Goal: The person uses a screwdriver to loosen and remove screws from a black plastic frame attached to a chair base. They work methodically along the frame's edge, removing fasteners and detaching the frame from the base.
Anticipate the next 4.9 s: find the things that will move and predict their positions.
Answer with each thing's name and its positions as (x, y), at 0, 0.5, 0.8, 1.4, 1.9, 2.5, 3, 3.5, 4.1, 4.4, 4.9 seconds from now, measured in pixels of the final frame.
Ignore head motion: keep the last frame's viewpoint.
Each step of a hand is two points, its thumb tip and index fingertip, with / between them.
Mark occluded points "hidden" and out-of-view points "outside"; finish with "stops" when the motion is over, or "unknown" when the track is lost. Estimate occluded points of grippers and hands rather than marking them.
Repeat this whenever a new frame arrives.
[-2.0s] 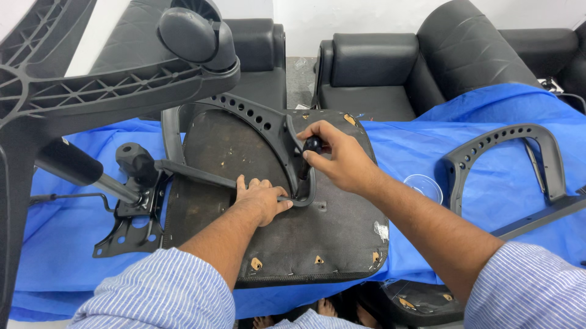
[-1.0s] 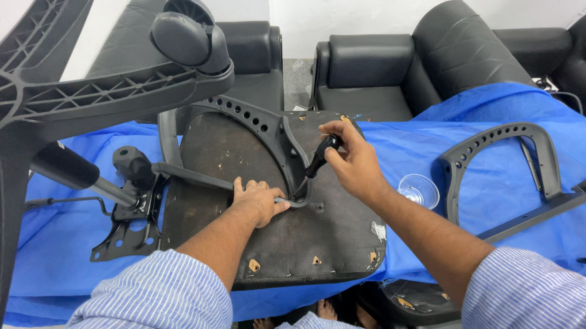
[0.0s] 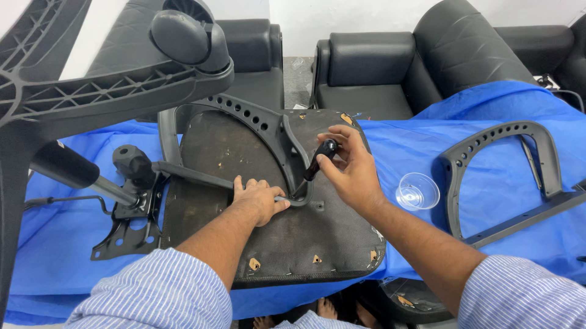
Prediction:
black-handled screwdriver: (314, 165) (320, 166) (326, 164) (344, 159) (359, 154) (373, 151) (357, 179) (342, 192) (331, 191) stops
left hand: (289, 202)/(285, 196) (293, 205)/(296, 193) (297, 202)/(296, 196) (300, 200)/(296, 198) (299, 196)/(287, 191) (302, 195)/(288, 194) (299, 185)/(289, 194) (299, 192)/(292, 189) (319, 186)/(312, 192) (316, 184)/(312, 191) (298, 190)/(297, 195)
right hand: (322, 159)/(331, 133) (318, 164)/(324, 141) (320, 166)/(323, 143) (330, 169)/(331, 147) (340, 163)/(346, 140) (384, 153)/(397, 156) (354, 200)/(363, 188) (336, 222)/(345, 200) (329, 194)/(328, 184) (321, 191)/(319, 186) (303, 196)/(304, 197)

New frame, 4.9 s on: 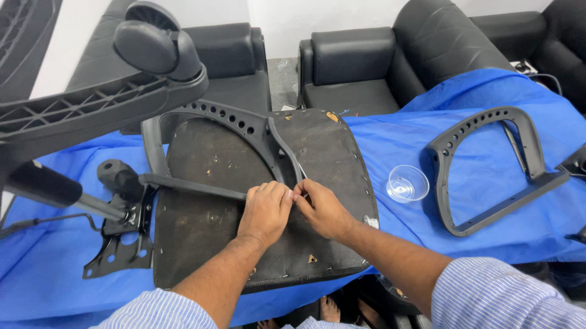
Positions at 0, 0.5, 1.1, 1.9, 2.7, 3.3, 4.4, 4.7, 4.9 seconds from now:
black plastic armrest frame with holes: (257, 137) (270, 131) (264, 132) (264, 134) (270, 145) (263, 133) (255, 140) (239, 166) (229, 180)
left hand: (289, 192)/(288, 197) (294, 190)/(292, 195) (280, 181)/(281, 184) (271, 210)/(272, 197) (265, 227)/(267, 216) (233, 193)/(209, 182) (268, 165)/(253, 161) (271, 184)/(271, 190) (275, 185)/(281, 199)
right hand: (294, 197)/(296, 198) (299, 194)/(299, 191) (409, 166)/(408, 164) (303, 188)/(312, 180) (286, 188)/(281, 200) (284, 200)/(279, 197) (302, 186)/(307, 154) (303, 198)/(302, 160) (311, 197)/(301, 159)

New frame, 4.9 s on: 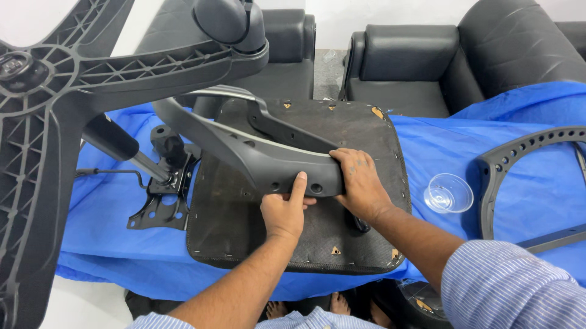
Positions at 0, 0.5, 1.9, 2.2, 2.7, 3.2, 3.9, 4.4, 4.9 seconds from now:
black-handled screwdriver: (360, 222) (360, 222) (344, 197) (353, 195) (363, 197) stops
black plastic armrest frame with holes: (261, 164) (278, 202) (306, 194) (315, 188) (326, 177) (323, 174) (326, 181) stops
left hand: (305, 175)/(308, 190) (351, 202)/(343, 219) (320, 206)/(303, 177) (326, 198)/(300, 185) (336, 192)/(310, 172) (303, 182)/(296, 193) (300, 190)/(298, 198) (299, 189)/(299, 193) (301, 193)/(300, 201)
right hand: (339, 192)/(333, 152) (353, 178)/(337, 154) (347, 210)/(352, 200) (353, 204)/(360, 198) (355, 208)/(369, 206) (343, 191)/(360, 184) (346, 204)/(357, 190) (351, 208)/(365, 187) (350, 210)/(365, 189)

